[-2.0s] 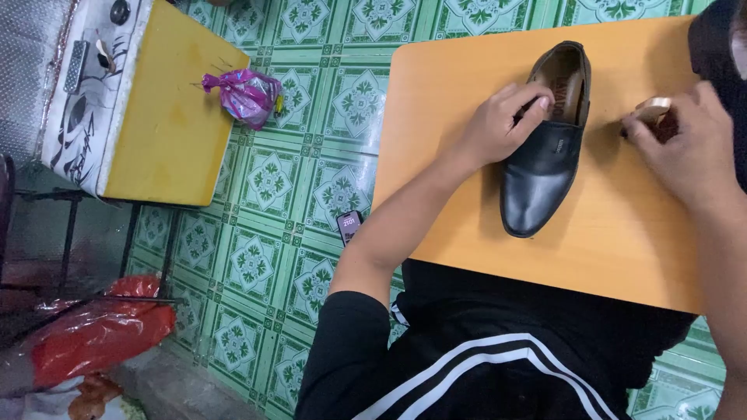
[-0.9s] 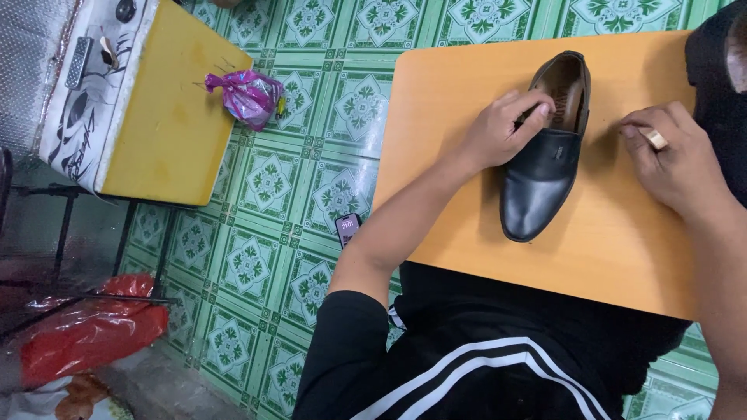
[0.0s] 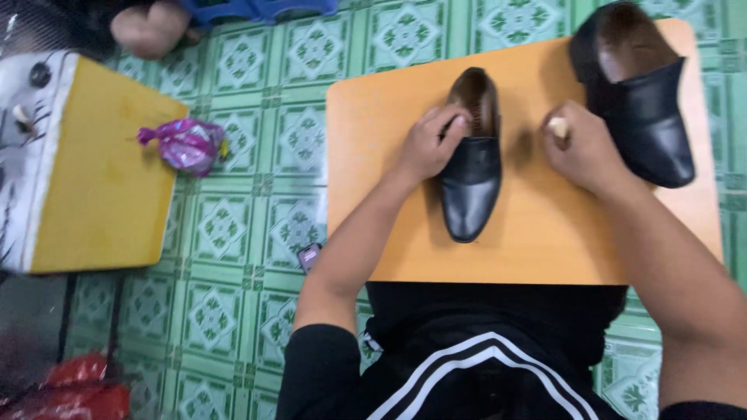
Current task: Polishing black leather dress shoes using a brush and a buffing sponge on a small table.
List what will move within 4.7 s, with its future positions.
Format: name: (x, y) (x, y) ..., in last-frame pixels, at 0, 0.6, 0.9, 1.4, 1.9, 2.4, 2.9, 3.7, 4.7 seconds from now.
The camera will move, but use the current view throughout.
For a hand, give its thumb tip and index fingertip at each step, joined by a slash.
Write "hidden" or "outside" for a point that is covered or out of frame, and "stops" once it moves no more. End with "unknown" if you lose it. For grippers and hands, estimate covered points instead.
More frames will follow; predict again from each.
black leather dress shoe: (472, 156) (464, 156) (463, 154) (461, 153) (460, 153) (460, 155) (452, 152) (443, 167) (442, 171)
wooden-handled shoe brush: (559, 129) (537, 122) (543, 121) (546, 120) (556, 117) (561, 118) (543, 130) (469, 175) (472, 181)
left hand: (462, 123)/(467, 120) (448, 117)/(460, 120) (448, 114)/(459, 118) (447, 115)/(457, 118) (446, 114)/(456, 119) (447, 117)/(456, 120) (440, 121)/(446, 120) (439, 127)/(447, 127) (438, 127)/(445, 134)
right hand: (549, 135)/(552, 131) (519, 134)/(544, 140) (524, 125)/(552, 137) (525, 125)/(551, 137) (536, 114)/(560, 138) (541, 109)/(567, 135) (524, 128)/(541, 138) (468, 159)/(447, 135) (459, 193)/(462, 192)

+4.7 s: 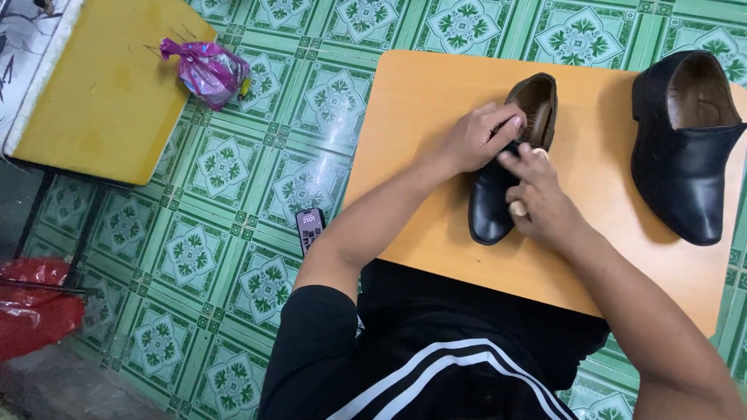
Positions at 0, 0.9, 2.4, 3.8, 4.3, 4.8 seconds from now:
wooden-handled shoe brush: (525, 187) (529, 169) (513, 194) (490, 234) (535, 188) (504, 211)
right hand: (506, 195)/(512, 195) (513, 213)/(517, 212) (511, 239)/(506, 234) (495, 282)/(490, 263) (514, 244)/(500, 216) (483, 259)/(479, 234)

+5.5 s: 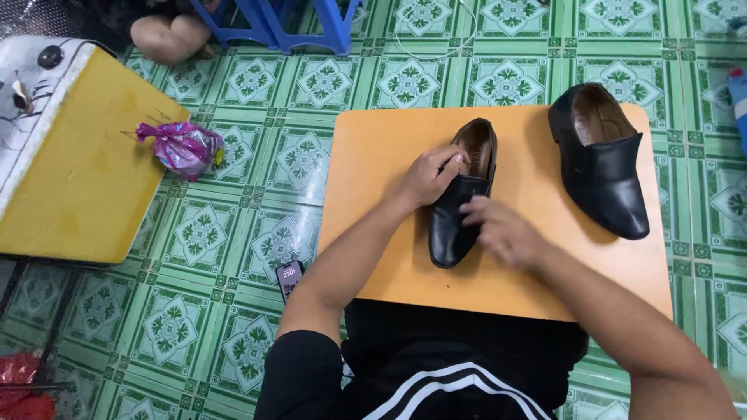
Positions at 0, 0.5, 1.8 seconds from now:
wooden-handled shoe brush: (479, 208) (492, 208) (493, 192)
right hand: (482, 242)/(474, 215) (492, 222)/(498, 228) (494, 202)/(499, 214)

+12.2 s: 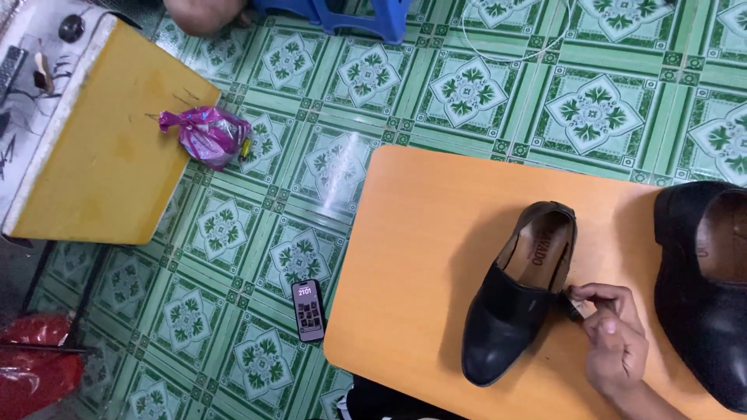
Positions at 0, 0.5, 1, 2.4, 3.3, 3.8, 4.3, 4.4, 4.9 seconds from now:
black leather dress shoe: (518, 294) (518, 294) (518, 294) (500, 305) (498, 314) (501, 314) (506, 317) stops
wooden-handled shoe brush: (577, 307) (574, 304) (589, 327) (565, 254) (577, 281) (580, 282) (579, 269) (573, 279) (597, 277)
right hand: (608, 318)/(585, 343) (599, 318)/(579, 339) (620, 333)/(594, 347) (555, 253)/(547, 223) (568, 276)/(574, 239) (572, 281)/(573, 240) (575, 268)/(559, 242) (562, 278)/(552, 254) (609, 267)/(586, 235)

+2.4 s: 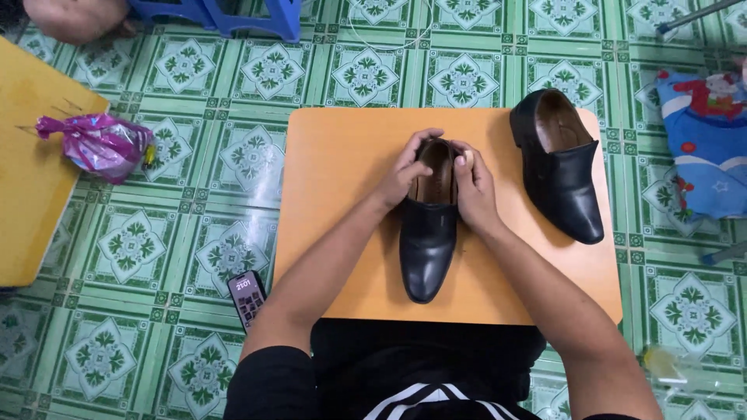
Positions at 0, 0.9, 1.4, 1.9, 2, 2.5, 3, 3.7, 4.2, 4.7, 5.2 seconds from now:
black leather dress shoe: (430, 222) (429, 234) (431, 232) (435, 232) stops
wooden-handled shoe brush: (467, 159) (476, 173) (477, 167) (476, 161) (473, 168) (488, 167) (479, 165) (478, 164) (472, 154) (463, 154) (444, 160)
left hand: (430, 173)/(441, 134) (438, 178)/(457, 152) (440, 178)/(458, 151) (443, 177)/(459, 149) (444, 177)/(460, 151) (443, 175)/(460, 151) (443, 175)/(458, 150) (444, 174)/(457, 150) (440, 176)/(447, 134) (439, 179)/(436, 127) (440, 179)/(437, 127)
right hand: (460, 156)/(453, 141) (470, 168)/(471, 146) (472, 165)/(469, 140) (473, 158)/(461, 147) (466, 168)/(458, 156) (493, 155)/(477, 141) (473, 164)/(460, 143) (482, 162)/(468, 132) (472, 154)/(465, 123) (467, 150)/(446, 130) (455, 158)/(435, 149)

